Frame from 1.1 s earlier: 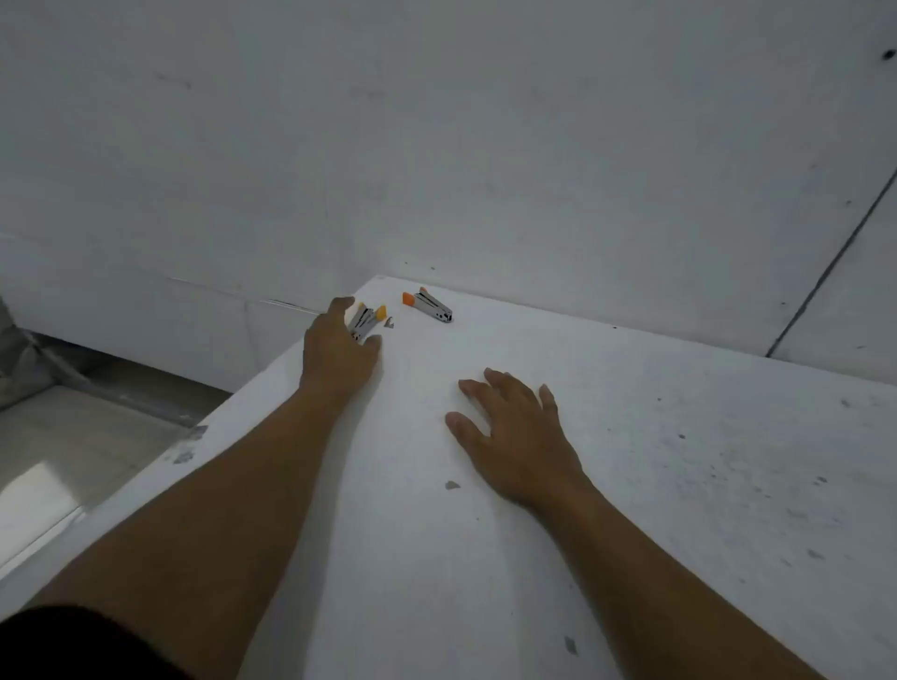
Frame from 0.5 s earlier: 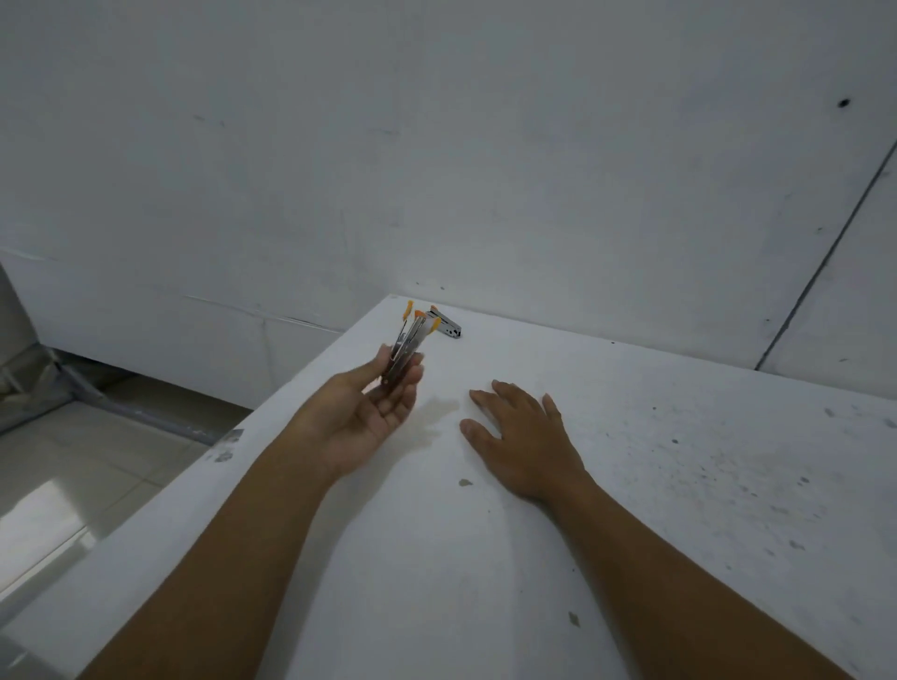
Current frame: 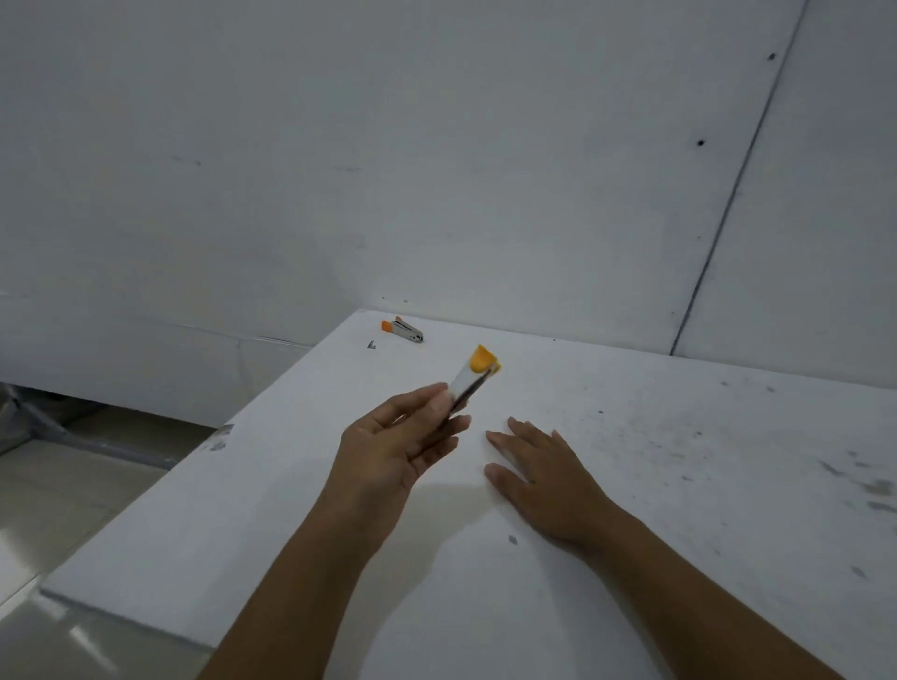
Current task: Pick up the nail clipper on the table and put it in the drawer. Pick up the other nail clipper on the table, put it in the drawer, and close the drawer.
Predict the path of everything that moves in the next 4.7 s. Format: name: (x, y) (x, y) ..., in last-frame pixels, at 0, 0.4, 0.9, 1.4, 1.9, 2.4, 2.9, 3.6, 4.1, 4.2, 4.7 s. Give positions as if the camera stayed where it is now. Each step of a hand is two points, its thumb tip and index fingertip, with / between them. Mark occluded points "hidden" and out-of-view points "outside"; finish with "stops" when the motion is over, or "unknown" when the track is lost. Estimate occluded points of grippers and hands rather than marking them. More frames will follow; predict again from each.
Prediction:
silver stapler with yellow tips: (469, 381) (697, 498) outside outside outside outside outside stops
left hand: (444, 402)/(448, 388) (692, 529)/(675, 477) outside outside outside outside outside (706, 548)/(700, 505) (545, 476)/(529, 441) (506, 454)/(488, 423) (430, 390)/(411, 376)
right hand: (492, 460)/(489, 426) (715, 566)/(709, 511) outside outside outside outside outside outside (622, 509)/(624, 465) (579, 487)/(579, 449) (463, 399)/(464, 372)

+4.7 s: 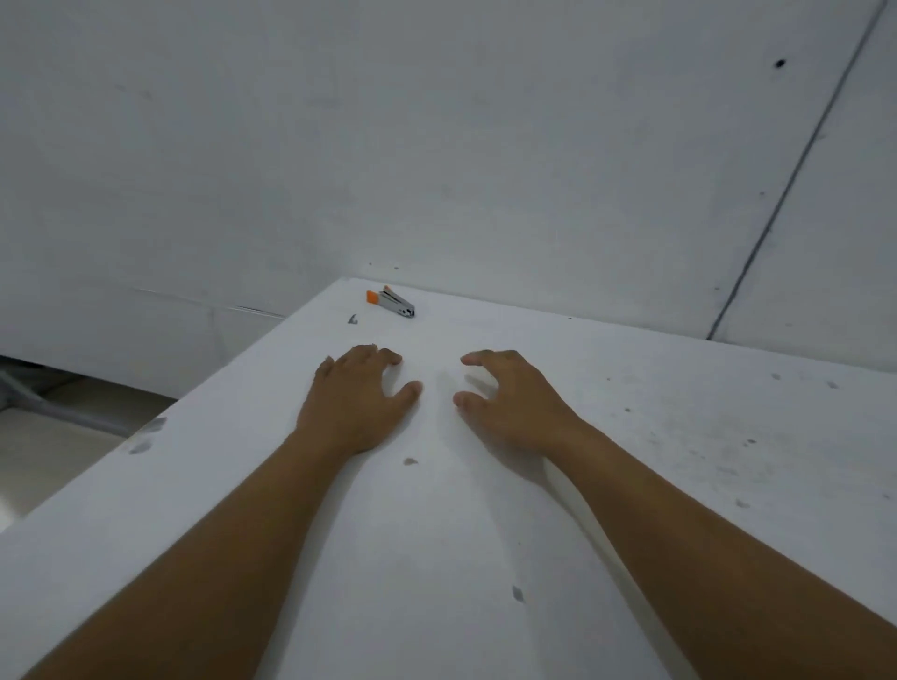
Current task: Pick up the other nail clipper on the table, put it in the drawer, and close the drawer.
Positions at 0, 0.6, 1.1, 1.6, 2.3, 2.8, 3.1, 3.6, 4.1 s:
silver stapler with orange tips: (392, 301) (389, 299) (430, 312) (688, 430) outside hidden outside outside outside
left hand: (418, 380)/(398, 360) (416, 373)/(397, 344) (421, 383)/(402, 356) (525, 487)/(522, 436) outside outside outside outside outside
right hand: (459, 393)/(462, 358) (402, 309)/(392, 299) (442, 327)/(443, 305) (708, 482)/(696, 440) unknown

